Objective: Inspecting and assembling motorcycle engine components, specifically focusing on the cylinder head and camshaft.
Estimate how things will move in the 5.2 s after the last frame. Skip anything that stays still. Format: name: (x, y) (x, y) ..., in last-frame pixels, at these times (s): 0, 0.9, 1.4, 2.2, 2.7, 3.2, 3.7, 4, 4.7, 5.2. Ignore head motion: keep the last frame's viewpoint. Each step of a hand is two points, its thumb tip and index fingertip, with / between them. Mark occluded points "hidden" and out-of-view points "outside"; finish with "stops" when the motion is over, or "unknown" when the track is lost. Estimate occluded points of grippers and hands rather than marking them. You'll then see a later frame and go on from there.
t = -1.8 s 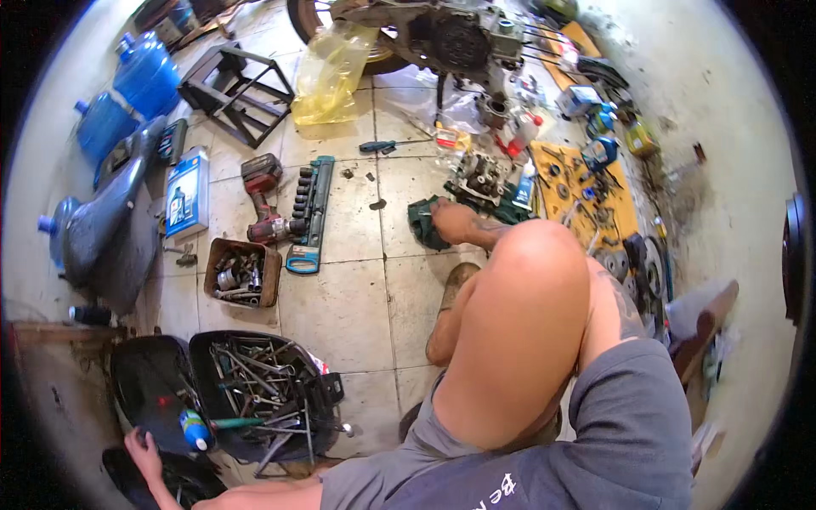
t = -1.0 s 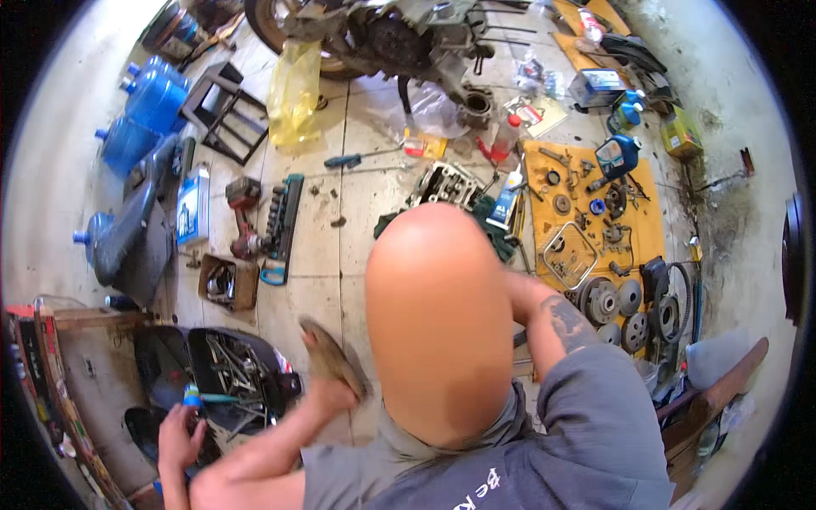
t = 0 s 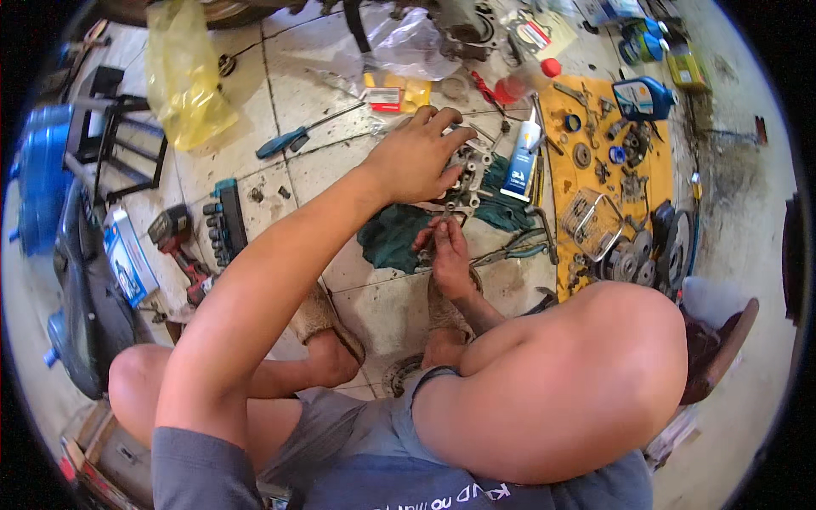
silver cylinder head: (459, 172) (456, 184) (453, 178) (441, 176) (444, 177) (442, 174) stops
small steel wrench: (440, 221) (460, 199) (473, 214) (510, 216) (516, 220) (518, 214) hidden hidden hidden hidden
left hand: (457, 171)/(472, 134) (477, 179)/(473, 142) (469, 170)/(455, 137) (463, 208)/(481, 152) (464, 195)/(474, 143) (463, 194)/(469, 138) (462, 190)/(475, 140) (461, 189)/(469, 148) stops
right hand: (442, 223)/(429, 224) (435, 218)/(409, 223) (441, 220)/(424, 233) (476, 214)/(483, 205) (481, 202)/(481, 196) (480, 199)/(479, 190) (479, 189)/(484, 179) (475, 189)/(478, 182) (475, 183)/(475, 175) (476, 182)/(474, 173)

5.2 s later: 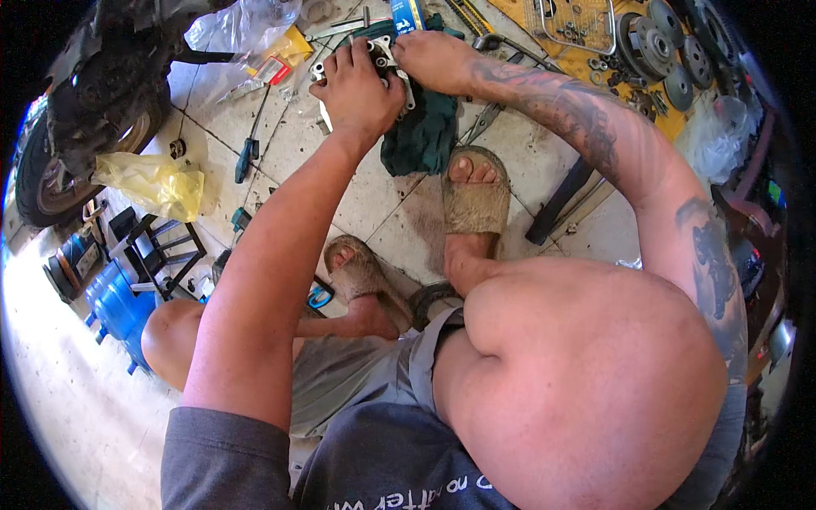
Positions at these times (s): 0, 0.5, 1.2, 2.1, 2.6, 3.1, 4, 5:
small steel wrench: hidden (411, 60) (411, 60) (432, 75) (442, 82) (445, 83) (413, 105) (422, 126)
long dark bolt: hidden hidden hidden (529, 135) (486, 121) (478, 121) (484, 44) hidden
left hand: (392, 76)/(363, 41) (400, 104)/(399, 56) (409, 104)/(409, 70) (480, 120)/(483, 114) (456, 117)/(456, 101) (449, 125)/(458, 111) (435, 144)/(425, 121) (445, 159)/(440, 140)
right hand: (408, 64)/(404, 58) (437, 48)/(421, 39) (461, 78)/(439, 62) (541, 140)/(541, 139) (493, 125)/(488, 135) (481, 122)/(480, 140) (488, 52)/(490, 46) (459, 145)/(460, 132)

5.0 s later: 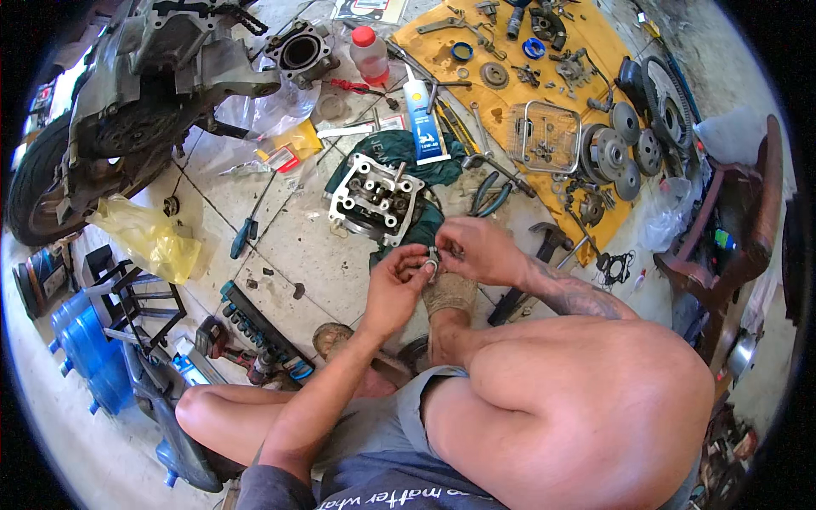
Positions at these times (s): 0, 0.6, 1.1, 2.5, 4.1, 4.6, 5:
left hand: (431, 266)/(426, 248) (420, 270)/(416, 256) (383, 217)/(366, 196) (401, 212)/(381, 190) (388, 230)/(363, 185) stops
right hand: (444, 256)/(446, 246) (437, 266)/(433, 253) (407, 211)/(410, 201) (400, 173)/(399, 173) (487, 176)/(489, 166) (542, 147)/(538, 144) (542, 146)/(534, 139)

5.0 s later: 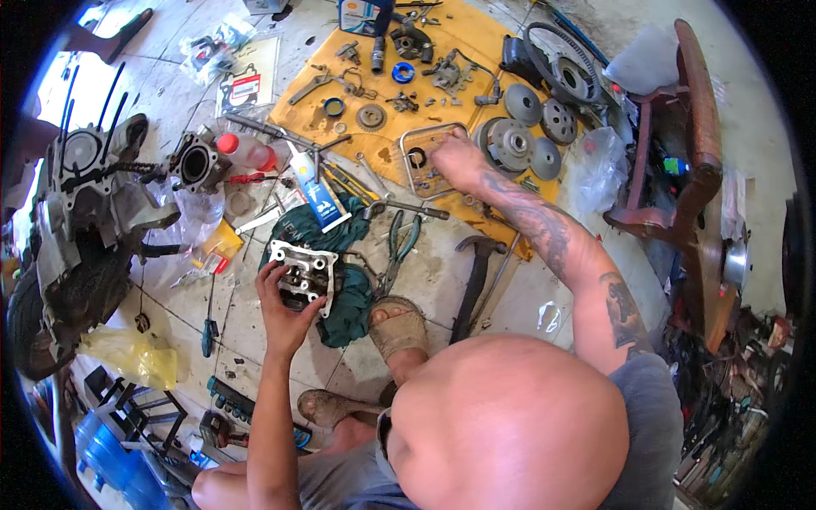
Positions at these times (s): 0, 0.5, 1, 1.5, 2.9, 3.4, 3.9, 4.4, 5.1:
small red tube: (246, 177) (246, 177) (246, 177) (246, 177) (249, 179) (276, 209) (298, 267) (294, 271) (303, 263)
small metal bolt: hidden hidden (404, 219) (354, 330) (327, 335) (316, 337) (283, 313) (303, 302) (309, 304)
left hand: (321, 300)/(286, 268) (324, 299)/(286, 269) (354, 288)/(380, 288) (333, 301)/(356, 317) (322, 341)/(333, 344) (310, 339)/(322, 333) (283, 314)/(284, 302) (303, 306)/(304, 299) (309, 310)/(309, 301)
right hand: (444, 165)/(436, 160) (425, 181)/(429, 173) (418, 226)/(420, 216) (361, 335)/(359, 324) (278, 179)/(281, 177) (299, 217)/(291, 212) (319, 251)/(315, 248) (318, 258)/(300, 258) (315, 246)/(308, 245)

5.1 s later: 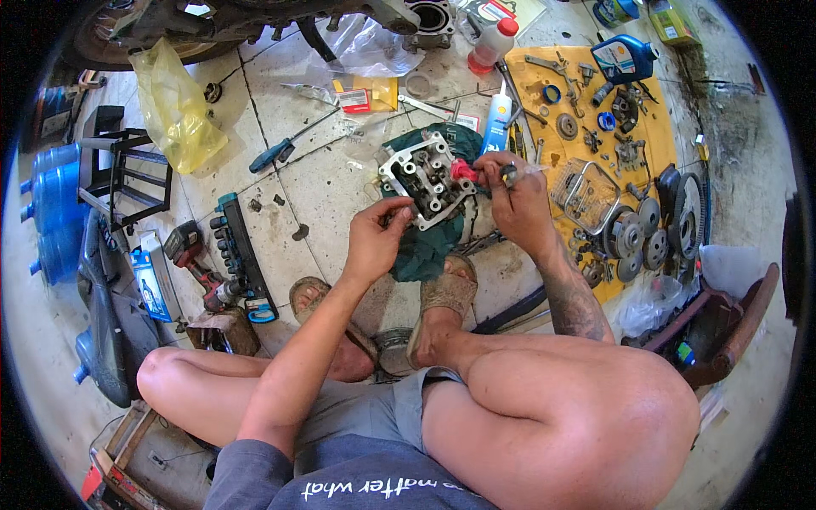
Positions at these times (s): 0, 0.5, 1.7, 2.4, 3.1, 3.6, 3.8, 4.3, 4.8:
small red tube: (464, 172) (459, 194) (451, 149) (444, 58) stops
small metal bolt: (411, 207) (410, 212) (416, 217) (431, 195) hidden hidden hidden hidden hidden
left hand: (408, 211)/(410, 204) (411, 214)/(412, 207) (418, 224)/(418, 212) (428, 201)/(421, 189) (408, 212)/(402, 199) (411, 205)/(407, 198) (423, 197)/(422, 188) (427, 197)/(434, 190) (430, 189)/(438, 176)
right hand: (488, 170)/(481, 164) (481, 203)/(471, 189) (467, 158)/(454, 139) (441, 199)/(438, 190) (443, 167)/(442, 162) (421, 159)/(441, 162) (447, 148)/(465, 161) (547, 202)/(551, 218) (443, 280)/(448, 279)

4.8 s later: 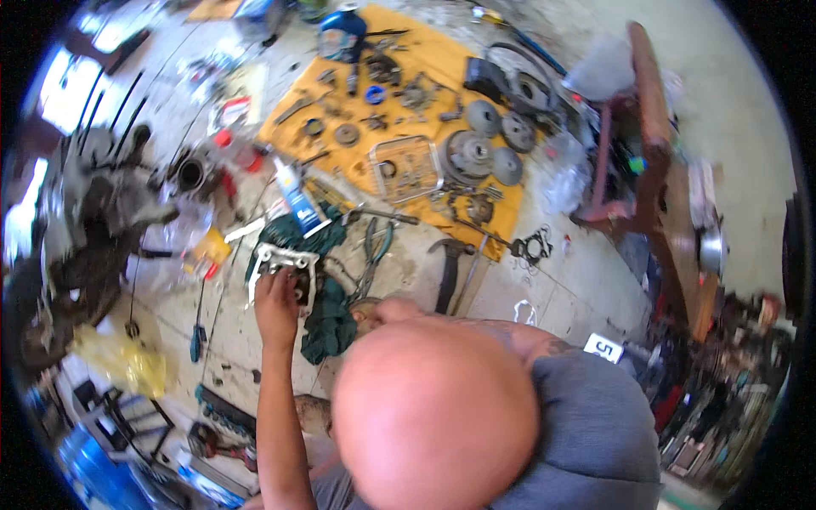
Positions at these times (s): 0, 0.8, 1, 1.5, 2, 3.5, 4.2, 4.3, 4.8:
T-handle socket wrench: (468, 275) (467, 286) (465, 279) (435, 212) (343, 191) hidden hidden hidden hidden
left hand: (294, 283)/(291, 270) (289, 277)/(283, 283) (286, 279)/(280, 281) (299, 273)/(294, 278) (305, 277)/(297, 267) (121, 455)/(106, 443) outside outside outside
right hand: (375, 325)/(380, 320) (471, 270)/(476, 277) (470, 269)/(472, 273) (457, 183)/(452, 181) (394, 133)/(381, 133) (286, 247)/(282, 239) (284, 216)/(286, 202) (280, 211)/(285, 196) (279, 197)/(287, 182)

